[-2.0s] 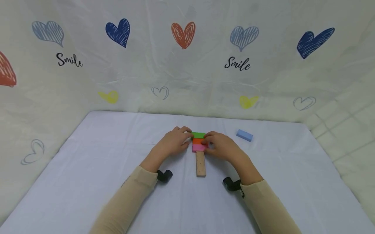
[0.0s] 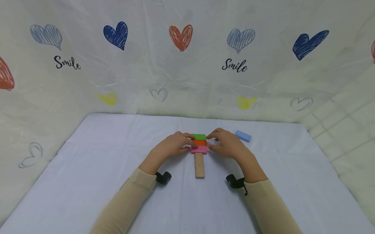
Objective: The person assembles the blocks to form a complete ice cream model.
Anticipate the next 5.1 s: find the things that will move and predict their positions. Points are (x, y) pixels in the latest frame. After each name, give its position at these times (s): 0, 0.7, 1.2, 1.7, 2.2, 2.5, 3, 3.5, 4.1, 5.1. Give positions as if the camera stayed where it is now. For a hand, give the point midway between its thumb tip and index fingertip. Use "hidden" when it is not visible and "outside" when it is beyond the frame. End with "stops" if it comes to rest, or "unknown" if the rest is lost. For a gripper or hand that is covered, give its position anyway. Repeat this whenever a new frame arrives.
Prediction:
light blue block: (243, 136) (243, 136) (242, 135) (242, 135) (241, 135) (238, 136) (233, 136) (227, 135) (220, 135) (213, 134)
right hand: (213, 144) (240, 132) (246, 135) (246, 136) (248, 136) (247, 137) (241, 136) (234, 137) (227, 137) (221, 139)

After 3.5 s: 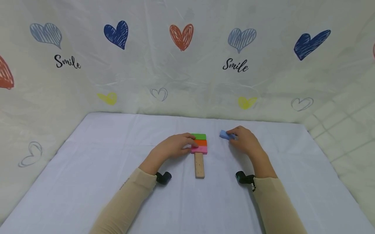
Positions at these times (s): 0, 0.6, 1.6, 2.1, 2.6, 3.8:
light blue block: (227, 135) (221, 135) (214, 134) (213, 135) (211, 133) (199, 131)
right hand: (235, 137) (228, 137) (222, 139) (221, 136) (218, 133) (207, 132)

